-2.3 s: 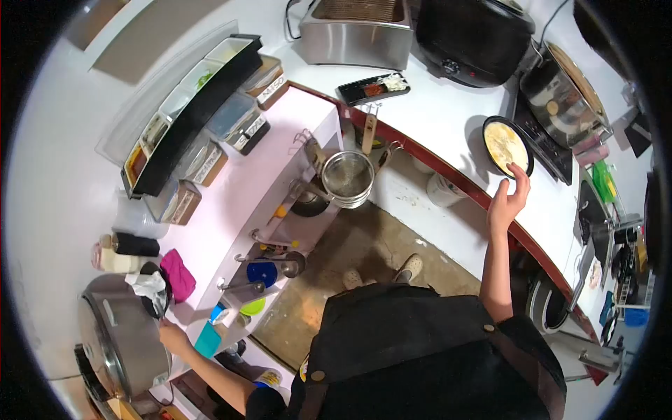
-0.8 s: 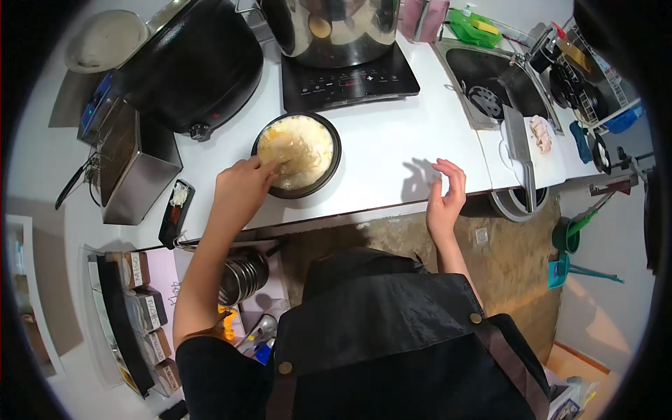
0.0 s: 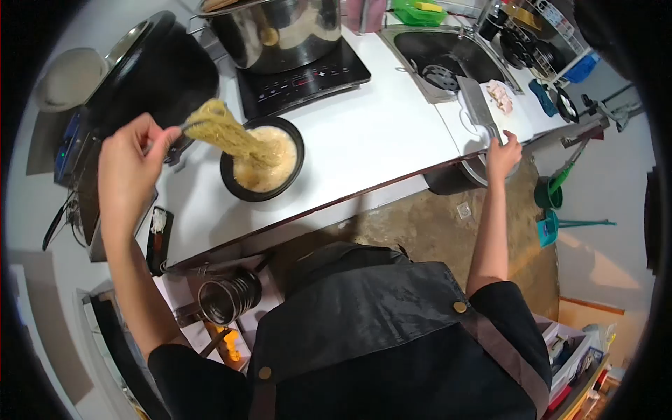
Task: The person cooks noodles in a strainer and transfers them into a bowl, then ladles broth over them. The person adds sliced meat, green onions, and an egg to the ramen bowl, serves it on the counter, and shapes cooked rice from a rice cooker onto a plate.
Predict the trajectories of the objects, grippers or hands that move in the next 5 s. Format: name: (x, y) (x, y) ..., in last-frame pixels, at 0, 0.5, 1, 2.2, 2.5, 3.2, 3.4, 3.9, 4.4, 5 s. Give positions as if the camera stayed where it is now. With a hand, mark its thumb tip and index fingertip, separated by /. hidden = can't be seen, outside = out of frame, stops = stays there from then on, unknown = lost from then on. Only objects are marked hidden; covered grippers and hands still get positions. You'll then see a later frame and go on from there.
metal tongs: (191, 126) (199, 121) (253, 173) (180, 136) (180, 123) (231, 168) (226, 172) (211, 184) (204, 182) (228, 188)
yellow ramen noodles: (233, 135) (230, 136) (262, 162) (223, 134) (214, 132) (252, 165) (248, 167) (233, 172) (226, 174) (226, 173)
steel cleaver: (479, 108) (476, 110) (416, 126) (384, 129) stops
white cutting board: (497, 112) (497, 112) (497, 112) (495, 115) (502, 126) (459, 151) (414, 166) (370, 175) (343, 175) (331, 172)
pale pink meat slices: (496, 94) (496, 94) (496, 94) (495, 96) (499, 105) (430, 115) (373, 136) (327, 152) (304, 149) (296, 150)
pale pink meat slices: (504, 102) (504, 102) (504, 102) (504, 100) (509, 108) (455, 118) (402, 135) (357, 147) (332, 145) (323, 145)
left hand: (174, 130)/(151, 147) (188, 121)/(169, 133) (250, 183)/(237, 180) (171, 135)/(155, 156) (166, 124)/(149, 148) (223, 170)/(212, 182) (222, 173)/(209, 184) (205, 186)/(195, 196) (196, 186)/(186, 202) (224, 189)/(211, 193)
right hand: (495, 140)/(505, 133) (488, 143)/(498, 136) (439, 166)/(449, 149) (503, 135)/(500, 139) (513, 148)/(509, 148) (500, 184)/(497, 176) (462, 187)/(461, 180) (418, 190)/(419, 184) (383, 193)/(388, 189) (384, 194)/(396, 179)

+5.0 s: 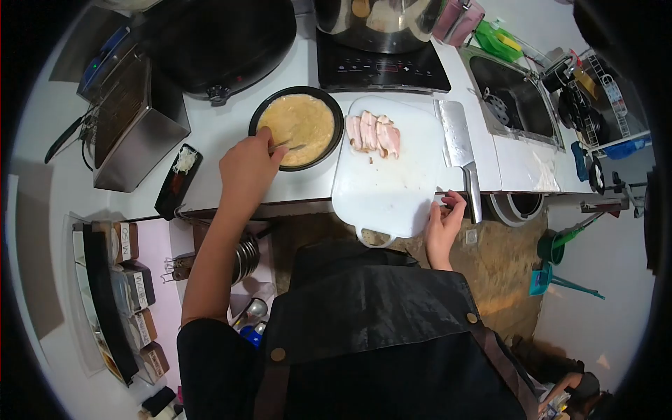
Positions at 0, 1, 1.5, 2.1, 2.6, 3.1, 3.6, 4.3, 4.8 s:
metal tongs: (288, 148) outside (264, 81) (279, 139) (288, 131) (238, 58) (238, 55) (291, 116) hidden
yellow ramen noodles: (296, 132) (268, 59) (286, 106) (298, 134) (299, 139) (275, 93) (278, 90) (293, 136) (298, 131)
left hand: (283, 148)/(266, 147) (167, 3)/(128, 35) (248, 80)/(220, 92) (277, 136)/(264, 141) (271, 131)/(259, 148) (203, 68)/(192, 94) (196, 67)/(190, 92) (281, 109)/(264, 110) (306, 72)/(300, 65)
right hand: (434, 203)/(447, 193) (450, 174)/(457, 163) (455, 178)/(458, 169) (454, 184)/(456, 176) (449, 183)/(450, 176) (449, 183)/(450, 175) (447, 182)/(449, 174) (444, 184)/(446, 176) (431, 170)/(431, 161)

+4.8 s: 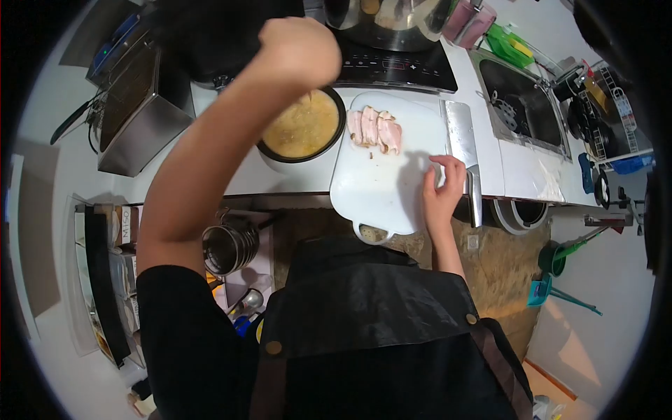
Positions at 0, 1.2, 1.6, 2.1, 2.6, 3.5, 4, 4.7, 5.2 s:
metal tongs: hidden (334, 175) (335, 174) (342, 167) (316, 153) (257, 115) (286, 147) (261, 144) (143, 230)
pale pink meat slices: (363, 126) (367, 165) (367, 165) (367, 162) (345, 143) (291, 124) stops
pale pink meat slices: (390, 133) (390, 133) (390, 133) (395, 156) (392, 155) (392, 158) (310, 122) (310, 126) (313, 120)
left hand: (308, 64)/(302, 57) (322, 190)/(317, 195) (322, 188)/(318, 194) (335, 178)/(328, 182) (297, 169)/(294, 172) (243, 124)/(236, 125) (268, 156)/(262, 157) (249, 154)/(238, 162) (144, 255)/(147, 252)
right hand: (432, 170)/(432, 160) (367, 147)/(359, 143) (365, 148)/(359, 145) (387, 141)/(377, 130) (394, 153)/(382, 137) (392, 155)/(391, 144) (319, 124)/(325, 115) (316, 108)/(323, 96) (197, 155)/(174, 135)

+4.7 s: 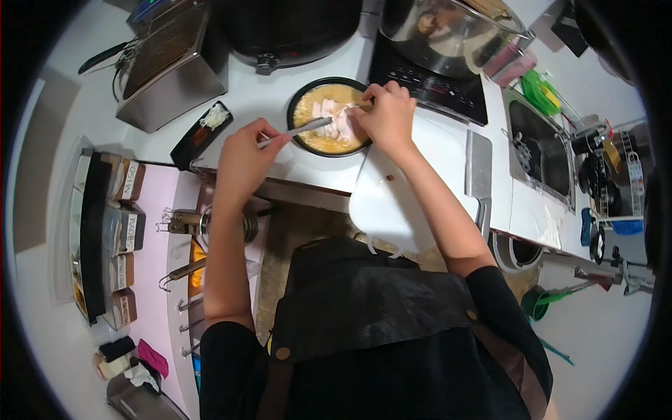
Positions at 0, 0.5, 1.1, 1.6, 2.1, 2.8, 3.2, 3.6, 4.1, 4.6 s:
metal tongs: (299, 130) (152, 188) (119, 286) (87, 283) (60, 279) (302, 148) (368, 152) (370, 135) (324, 84) (330, 109)
white tub of sliced green onions: hidden (78, 205) (78, 205) (76, 211) (69, 233) (365, 178) (400, 165) (397, 144) (414, 129) (412, 135)
pinch of sliced green onions: hidden hidden hidden hidden hidden hidden hidden (378, 129) (342, 76) (336, 126)
left hand: (286, 137)/(271, 142) (147, 214)/(151, 212) (125, 312)/(128, 305) (91, 304)/(95, 297) (69, 292)/(70, 279) (271, 182)/(275, 161) (346, 160)/(342, 148) (340, 141)/(343, 131) (296, 87)/(296, 83) (311, 97)/(307, 95)
right hand: (358, 109)/(367, 100) (226, 125)/(208, 99) (137, 222)/(122, 215) (87, 227)/(82, 220) (86, 241)/(81, 245) (364, 219)/(405, 150) (396, 196)/(437, 150) (384, 177)/(443, 135) (398, 157)/(455, 126) (399, 162)/(454, 130)

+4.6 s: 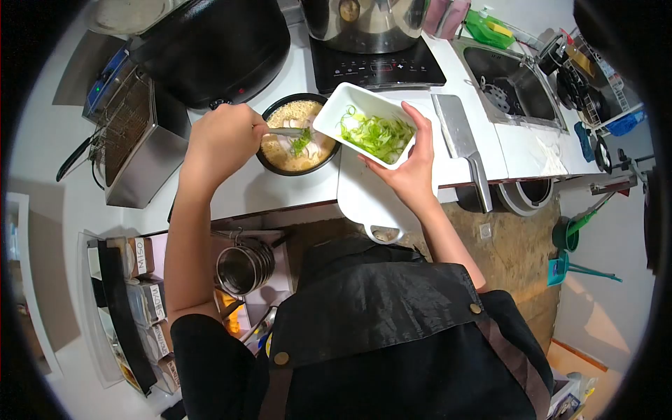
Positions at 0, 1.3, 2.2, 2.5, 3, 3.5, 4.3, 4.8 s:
metal tongs: (284, 132) (259, 119) (302, 173) (163, 279) (146, 390) (136, 377) (151, 287) (280, 224)
white tub of sliced green onions: (368, 125) (360, 120) (343, 132) (177, 211) (85, 300) (101, 294) (101, 294) hidden
pinch of sliced green onions: hidden (287, 102) (300, 135) stops
cream rectangular egg tub: (92, 266) (92, 266) (92, 266) (92, 266) (92, 266) (91, 272) (162, 268) (314, 223)
soft-boiled egg half: hidden hidden hidden hidden hidden hidden (173, 246) (318, 210)
left hand: (261, 129)/(259, 128) (234, 128)/(233, 123) (296, 197)/(290, 174) (185, 314)/(168, 304) (157, 404)/(155, 395) (150, 392)/(144, 386) (147, 310)/(143, 299) (252, 241)/(251, 227)
right hand: (366, 155)/(404, 103) (359, 150)/(399, 95) (360, 164)/(391, 97) (203, 235)/(192, 190) (92, 323)/(83, 299) (104, 288)/(104, 273) (218, 267)/(205, 270) (404, 223)/(393, 217)

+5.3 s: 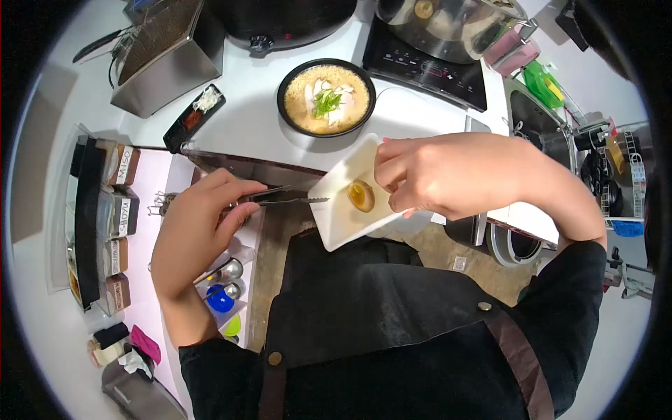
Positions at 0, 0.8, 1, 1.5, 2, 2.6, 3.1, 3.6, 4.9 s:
metal tongs: (281, 196) (292, 208) (282, 193) (277, 105) (287, 100) (299, 116) (265, 87) (272, 98) (71, 181)
cream rectangular egg tub: (359, 193) (289, 230) (298, 207) (318, 124) (344, 95) (315, 101) (362, 67) (383, 67) (69, 176)
soft-boiled egg half: (361, 195) (303, 224) (296, 215) (310, 125) (327, 111) (322, 127) (294, 85) (295, 103) (281, 108)
left hand: (253, 206)/(257, 189) (266, 186)/(269, 187) (258, 174)/(261, 171) (248, 96)/(254, 98) (261, 95)/(265, 104) (273, 108)/(267, 120) (241, 88)/(248, 95) (250, 97)/(248, 104) (91, 290)/(75, 273)
right hand: (422, 210)/(420, 202) (351, 221)/(350, 213) (358, 210)/(355, 205) (356, 133)/(356, 127) (376, 112)/(373, 106) (363, 117)/(353, 120) (386, 81)/(390, 78) (419, 89)/(428, 88) (82, 188)/(84, 184)

